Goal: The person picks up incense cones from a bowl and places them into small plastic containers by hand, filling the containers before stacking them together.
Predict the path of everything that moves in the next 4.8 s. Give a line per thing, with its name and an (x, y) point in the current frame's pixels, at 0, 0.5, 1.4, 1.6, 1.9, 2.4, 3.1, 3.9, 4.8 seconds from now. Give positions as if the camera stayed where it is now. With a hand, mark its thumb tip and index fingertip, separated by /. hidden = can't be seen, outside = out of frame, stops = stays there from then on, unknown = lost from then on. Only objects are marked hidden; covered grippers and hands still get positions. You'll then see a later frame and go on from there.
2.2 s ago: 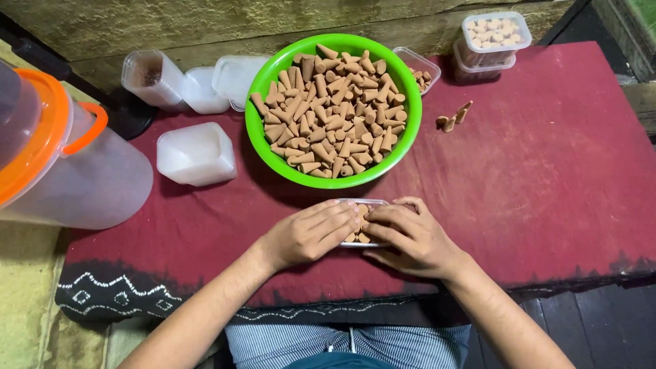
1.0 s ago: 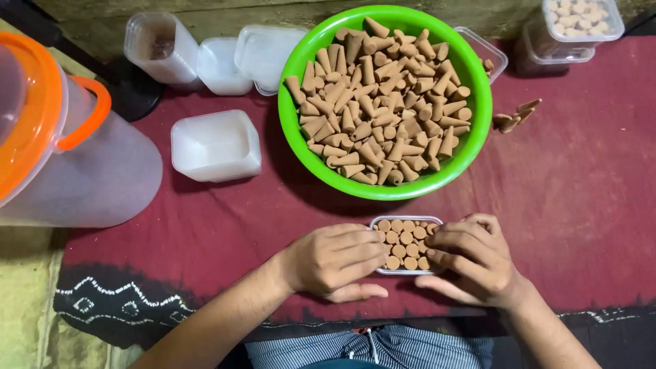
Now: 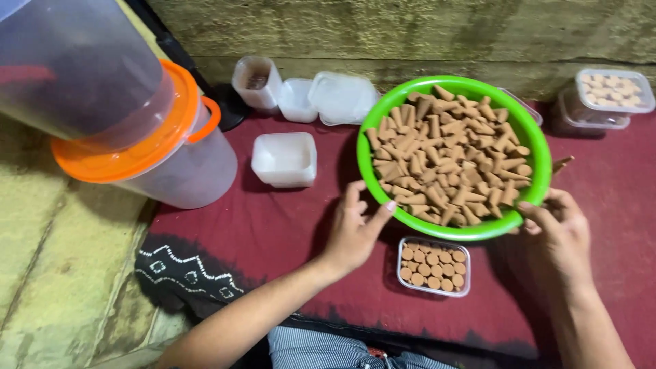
green bowl of incense cones: (454, 158) (470, 160) (472, 163) (472, 163) (469, 162) (464, 158) stops
stack of clear plastic lids: (342, 98) (351, 99) (362, 100) (365, 94) (367, 94) (369, 77) (329, 278) (325, 274) (325, 272)
left hand: (393, 205)/(379, 187) (355, 138)/(354, 89) (352, 126)/(371, 78) (345, 107)/(384, 77) (346, 102)/(375, 78) (360, 112)/(356, 64) (340, 297)/(314, 268) (330, 311)/(316, 239) (325, 324)/(325, 242)
right hand: (522, 203)/(534, 193) (546, 199)/(559, 192) (549, 202)/(561, 190) (548, 201)/(562, 189) (546, 201)/(561, 188) (543, 199)/(554, 185) (315, 319)/(349, 244) (322, 321)/(323, 256) (322, 319)/(325, 241)

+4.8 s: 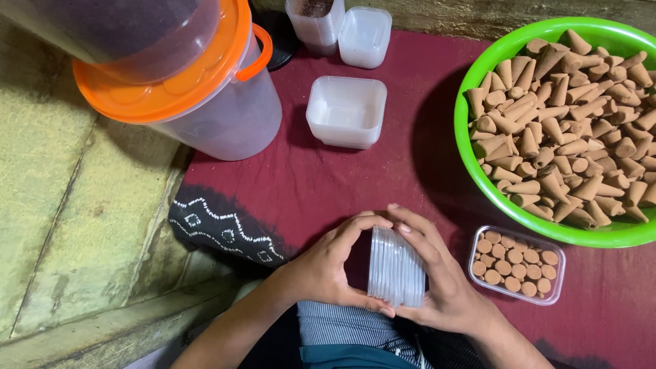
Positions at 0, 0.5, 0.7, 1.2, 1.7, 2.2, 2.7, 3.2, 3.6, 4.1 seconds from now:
stack of clear plastic lids: (397, 266) (398, 268) (396, 267) (396, 262) (393, 259) (393, 260) (388, 263) (382, 260) (387, 258) (391, 265)
left hand: (381, 317)/(387, 222) (387, 310)/(387, 226) (389, 314)/(387, 223) (385, 299)/(378, 211) (390, 301)/(384, 230) (392, 308)/(382, 220) (393, 307)/(384, 230) (382, 300)/(371, 226) (389, 305)/(379, 224) (405, 310)/(389, 232)
right hand: (381, 314)/(398, 228) (379, 317)/(396, 254) (379, 318)/(399, 242) (378, 318)/(408, 238) (379, 321)/(403, 238) (378, 314)/(421, 219) (378, 319)/(393, 242) (393, 303)/(398, 234) (380, 310)/(407, 225) (378, 303)/(419, 225)

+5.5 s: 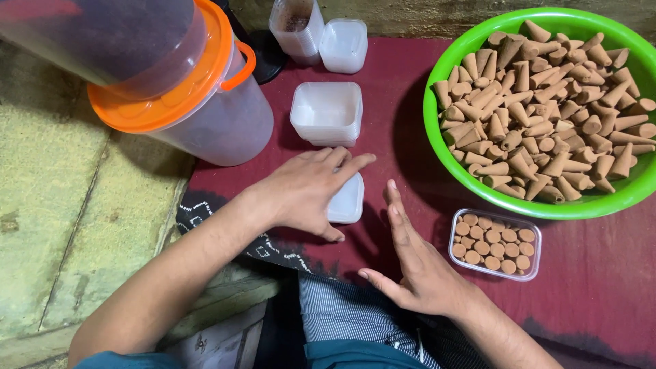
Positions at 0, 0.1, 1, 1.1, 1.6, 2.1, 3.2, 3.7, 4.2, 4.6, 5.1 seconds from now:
clear container filled with cones: (495, 244) (495, 244) (495, 244) (495, 244) (495, 244) (489, 252) (476, 241) (475, 245) (475, 249) (475, 252) (499, 259)
stack of clear plastic lids: (342, 199) (339, 197) (326, 195) stops
single clear plastic lid: hidden hidden (358, 187) (381, 215) (503, 270) (496, 250) (473, 238) (476, 241) (478, 244) (481, 247) (508, 256)
left hand: (338, 244)/(373, 157) (337, 240)/(362, 156) (346, 223)/(377, 155) (377, 257)/(394, 176) (480, 309)/(476, 236) (478, 285)/(471, 223) (479, 256)/(471, 210) (490, 237)/(480, 218) (473, 240)/(489, 203) (515, 263)/(483, 207) (491, 243)/(489, 214)
right hand: (362, 273)/(392, 205) (362, 273)/(391, 207) (368, 282)/(395, 237) (390, 297)/(435, 269) (495, 317)/(500, 270) (502, 290)/(494, 248) (481, 237)/(489, 217) unknown

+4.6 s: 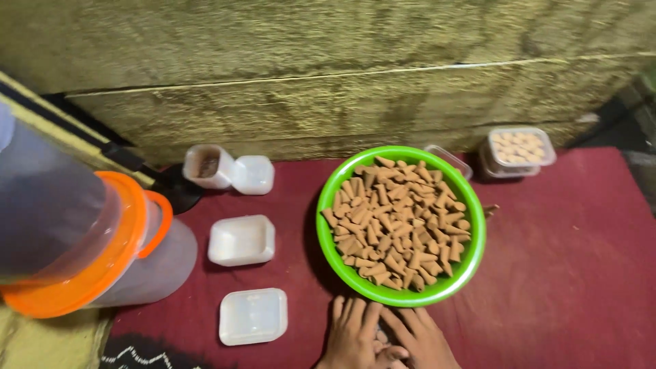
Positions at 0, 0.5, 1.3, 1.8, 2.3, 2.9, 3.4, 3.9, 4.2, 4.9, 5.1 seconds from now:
clear container filled with cones: (384, 340) (406, 340) (604, 205) (573, 160) (568, 159) stops
single clear plastic lid: (384, 339) (406, 338) (607, 202) (575, 157) (570, 157) stops
empty clear plastic container: hidden hidden hidden hidden hidden hidden hidden (235, 241) (235, 241) (273, 261) (348, 323)
left hand: (403, 355)/(382, 301) (386, 339)/(382, 312) (347, 318)/(345, 304) unknown
right hand: (381, 346)/(379, 305) (448, 368)/(421, 333) (572, 206)/(618, 193) (541, 180)/(594, 170) (550, 181)/(605, 149) (583, 191)/(575, 175) (480, 225)/(472, 220) (480, 223)/(473, 219) (484, 224)/(477, 221) (475, 220)/(479, 174) (480, 241)/(471, 180)

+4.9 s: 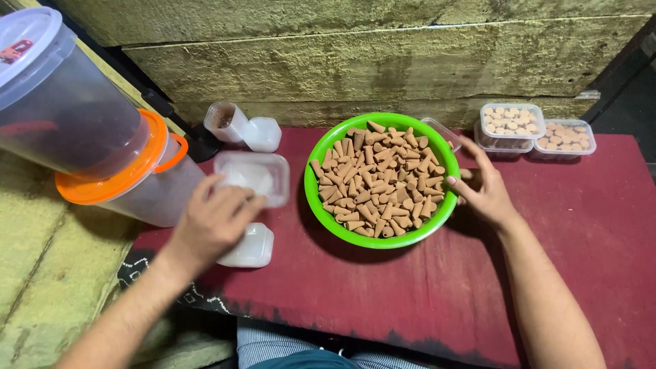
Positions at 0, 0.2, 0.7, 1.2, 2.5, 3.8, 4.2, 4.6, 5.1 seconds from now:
green bowl of incense cones: (382, 180) (382, 179) (362, 171) (355, 169) stops
empty clear plastic container: (252, 179) (311, 246) (360, 277) (356, 277) (382, 260) (371, 264) (365, 263) stops
left hand: (256, 199)/(263, 198) (302, 266)/(319, 263) (356, 311)/(353, 284) (313, 221)/(315, 217) (369, 283)/(377, 240) (355, 293)/(373, 234) (356, 288)/(365, 231) (356, 282)/(361, 231) (357, 277)/(362, 229)
right hand: (448, 178)/(457, 134) (452, 198)/(452, 143) (430, 184)/(433, 145) (417, 192)/(425, 144) (436, 193)/(453, 191) (372, 199)/(367, 155) (360, 190)/(359, 170) (368, 189)/(351, 182) (365, 199)/(359, 186)

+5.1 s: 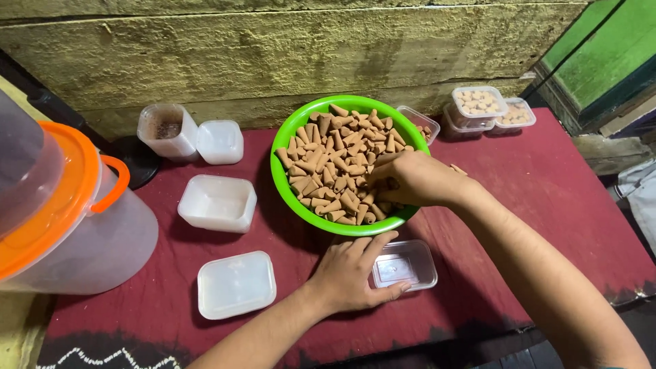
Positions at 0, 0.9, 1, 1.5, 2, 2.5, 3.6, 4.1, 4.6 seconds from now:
empty clear plastic container: (404, 266) (406, 273) (408, 277) (408, 278) (408, 278) (408, 278) (419, 273) (417, 273) (421, 283)
brown incense cone: hidden (374, 179) (377, 174) (395, 192) (400, 227) (409, 240) (418, 266) stops
left hand: (408, 285)/(393, 232) (407, 304)/(403, 254) (409, 309)/(404, 259) (396, 267)/(385, 246) (401, 255)/(397, 247) (406, 258)/(408, 253) (411, 272)/(420, 269) (415, 272)/(424, 270) (422, 280)/(434, 244)
right hand: (378, 198)/(367, 186) (375, 186)/(366, 174) (378, 177)/(370, 167) (394, 201)/(390, 186) (398, 239)/(399, 217) (409, 250)/(409, 231) (426, 236)/(431, 225) (439, 233)/(434, 230) (451, 231)/(446, 223)

